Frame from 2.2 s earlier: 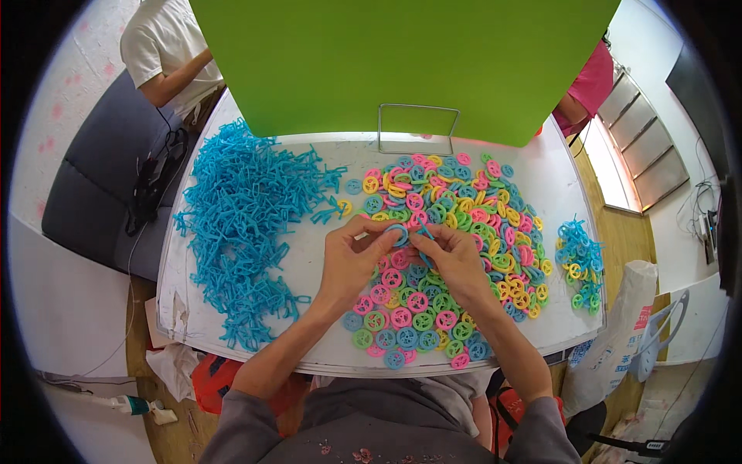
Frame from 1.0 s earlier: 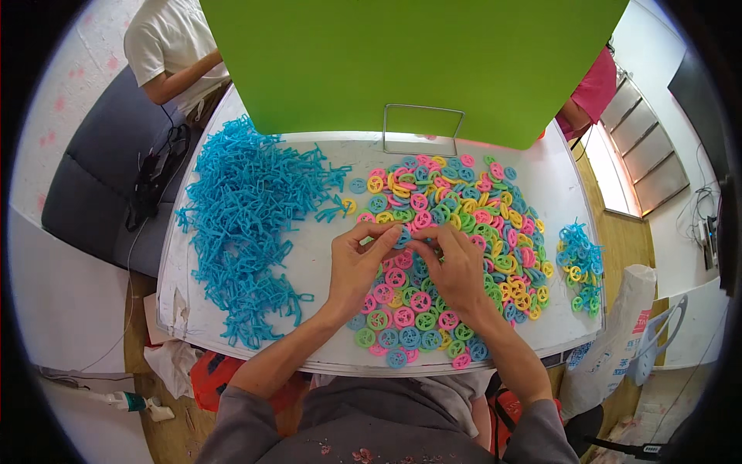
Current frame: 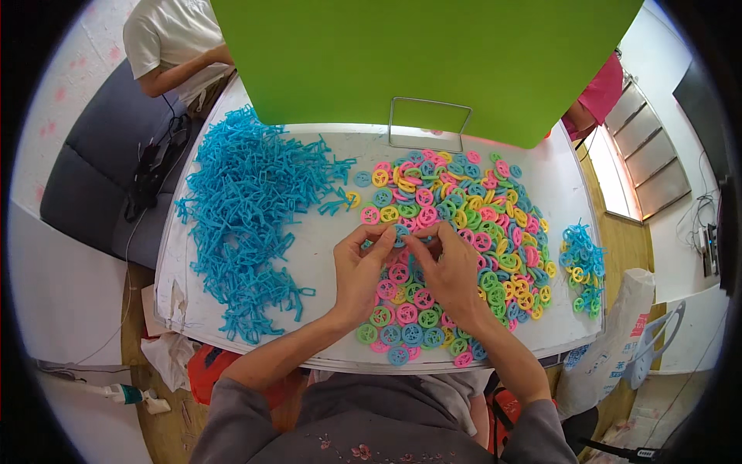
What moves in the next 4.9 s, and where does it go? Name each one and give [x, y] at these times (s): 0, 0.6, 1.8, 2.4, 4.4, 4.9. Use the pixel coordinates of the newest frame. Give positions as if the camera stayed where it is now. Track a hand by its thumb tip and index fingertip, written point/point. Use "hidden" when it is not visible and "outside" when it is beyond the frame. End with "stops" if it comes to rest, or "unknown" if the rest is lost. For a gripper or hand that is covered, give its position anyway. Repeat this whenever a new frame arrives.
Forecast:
blue plastic toy bike frame with a wheel: [420, 240] [417, 239] [425, 244] [420, 234] stops
left hand: [390, 230]/[396, 229] [399, 236]/[403, 235] [399, 234]/[405, 230] [402, 233]/[403, 215] [392, 226]/[399, 214] [393, 224]/[397, 208]
right hand: [410, 242]/[421, 238] [424, 245]/[421, 237] [418, 245]/[421, 235] [428, 241]/[433, 212] [427, 236]/[429, 220] [421, 240]/[423, 223]

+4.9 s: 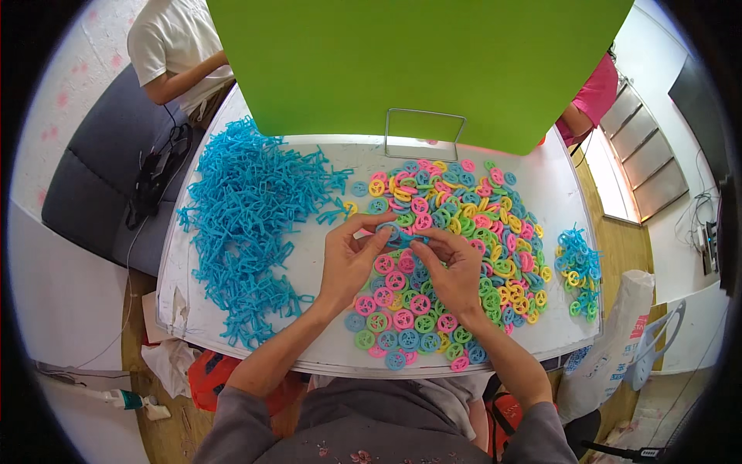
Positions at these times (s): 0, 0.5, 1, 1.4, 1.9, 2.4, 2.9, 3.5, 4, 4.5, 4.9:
blue plastic wheel: [388, 234] [386, 237] [391, 240] [391, 240] [390, 239] [393, 236] [392, 241] [397, 239] [396, 240] [404, 240] [405, 240]
left hand: [390, 232]/[394, 217] [385, 236]/[389, 223] [391, 239]/[398, 226] [389, 236]/[393, 225] [389, 234]/[392, 225] [389, 237]/[384, 229] [391, 240]/[389, 234] [396, 239]/[395, 234] stops
right hand: [417, 248]/[419, 231] [415, 249]/[415, 234] [419, 248]/[419, 237] [419, 246]/[419, 234] [420, 246]/[418, 238] [435, 241]/[436, 229] [434, 245]/[434, 233] [437, 245]/[431, 234] [430, 246]/[427, 236] stops

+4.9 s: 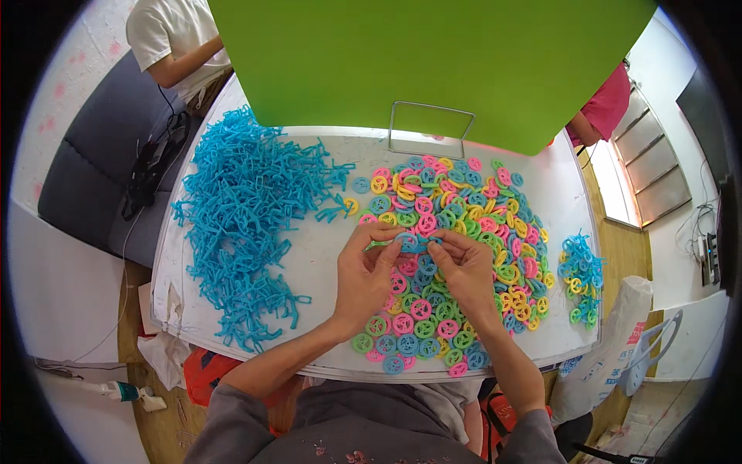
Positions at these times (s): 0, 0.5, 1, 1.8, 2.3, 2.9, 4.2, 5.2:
blue plastic toy bike frame with a wheel: [423, 242] [424, 247] [423, 244] [413, 241] [421, 247] [591, 270] hidden hidden
blue plastic wheel: [407, 242] [409, 248] [408, 245] [391, 237] [401, 246] hidden hidden hidden
blue plastic toy bike frame: [333, 211] [333, 211] [333, 211] [333, 211] [333, 211] [330, 213] [431, 229] [416, 242]
blue plastic wheel: hidden hidden hidden hidden hidden hidden [353, 228] [388, 239]
left hand: [396, 243]/[397, 234] [400, 248]/[400, 241] [400, 249]/[402, 235] [392, 240]/[388, 230] [400, 245]/[397, 229] [320, 216]/[319, 200] [360, 244]/[362, 230] [387, 238]/[391, 229]
right hand: [430, 245]/[430, 233] [431, 247]/[429, 237] [432, 245]/[432, 235] [424, 255]/[428, 233] [435, 259]/[448, 241] [600, 256]/[603, 253] [430, 232]/[436, 222] [414, 252]/[417, 240]

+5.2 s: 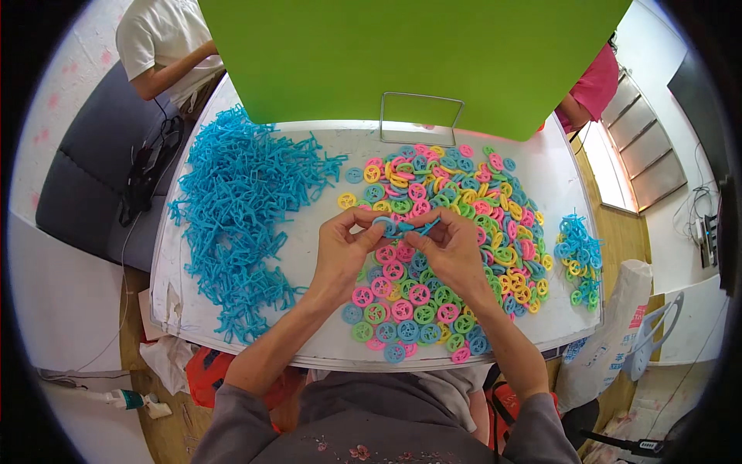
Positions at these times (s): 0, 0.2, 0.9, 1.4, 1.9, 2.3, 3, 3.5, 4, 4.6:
blue plastic toy bike frame: [412, 227] [417, 222] [417, 222] [416, 216] [464, 205] [458, 212] [423, 229] [418, 241] [417, 241] [414, 246]
blue plastic wheel: [384, 226] [388, 222] [395, 225] [394, 219] [450, 224] [455, 231] [427, 252] [426, 264] [423, 264] [418, 270]
left hand: [382, 225]/[385, 216] [385, 224]/[388, 214] [385, 226]/[389, 218] [395, 225]/[397, 214] [411, 253]/[409, 237] [397, 224]/[394, 211] [394, 223]/[394, 214] [397, 227]/[397, 222] [396, 231]/[395, 228] [393, 231]/[389, 228]
right hand: [410, 238]/[413, 225] [410, 234]/[412, 222] [414, 225]/[411, 218] [419, 220]/[420, 206] [465, 192]/[451, 184] [464, 190]/[435, 197] [423, 213]/[413, 218] [417, 218]/[411, 255] [420, 214]/[413, 248] [416, 219]/[407, 255]

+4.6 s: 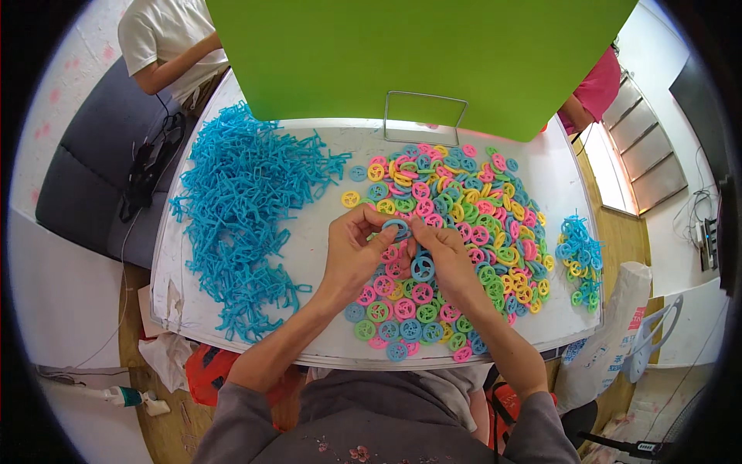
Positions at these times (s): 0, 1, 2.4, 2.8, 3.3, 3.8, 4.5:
blue plastic toy bike frame: [417, 245] [419, 230] [419, 223] [414, 230] [408, 234] [406, 229] [412, 216]
blue plastic wheel: [422, 269] [419, 268] [416, 253] [412, 255] [409, 259] [405, 250] [427, 223]
blue plastic wheel: [395, 230] [393, 228] [402, 216] [402, 216] [402, 218] [398, 214] [391, 220]
left hand: [397, 229]/[393, 226] [393, 230]/[386, 229] [394, 220]/[396, 213] [393, 219]/[397, 211] [395, 226]/[394, 215] stops
right hand: [420, 218]/[411, 253] [411, 225]/[406, 236] [415, 228]/[419, 214] [412, 226]/[418, 217] [412, 227]/[414, 221] [413, 225]/[414, 214] [414, 228]/[421, 195]

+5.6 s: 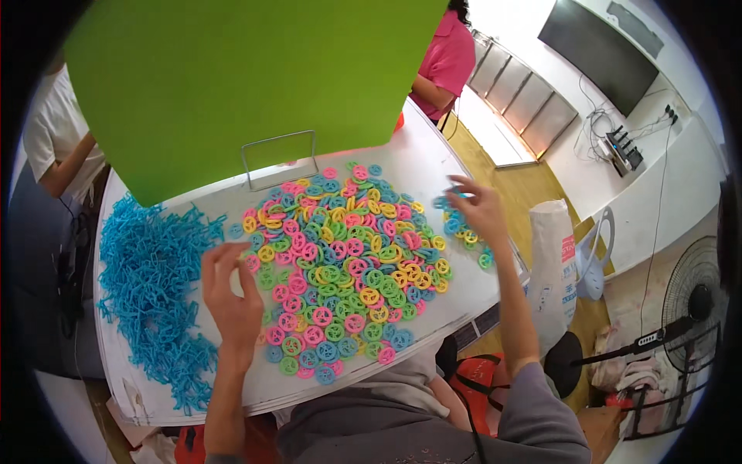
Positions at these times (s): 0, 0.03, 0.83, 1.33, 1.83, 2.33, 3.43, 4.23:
blue plastic toy bike frame: hidden hidden hidden [228, 242] [281, 260] [287, 250] [300, 251] [303, 252]
left hand: [248, 268]/[252, 251] [234, 268]/[235, 249] [216, 268]/[209, 265] [222, 264]/[219, 252] [268, 270]/[269, 258] [269, 265]/[266, 251] [271, 262]/[267, 262] [274, 265]/[271, 263]
right hand: [449, 194]/[449, 182] [454, 193]/[454, 182] [395, 190]/[391, 185] [300, 253]/[293, 241] [288, 269]/[282, 252] [291, 253]/[287, 245] [290, 257]/[287, 257] [291, 258]/[289, 261]

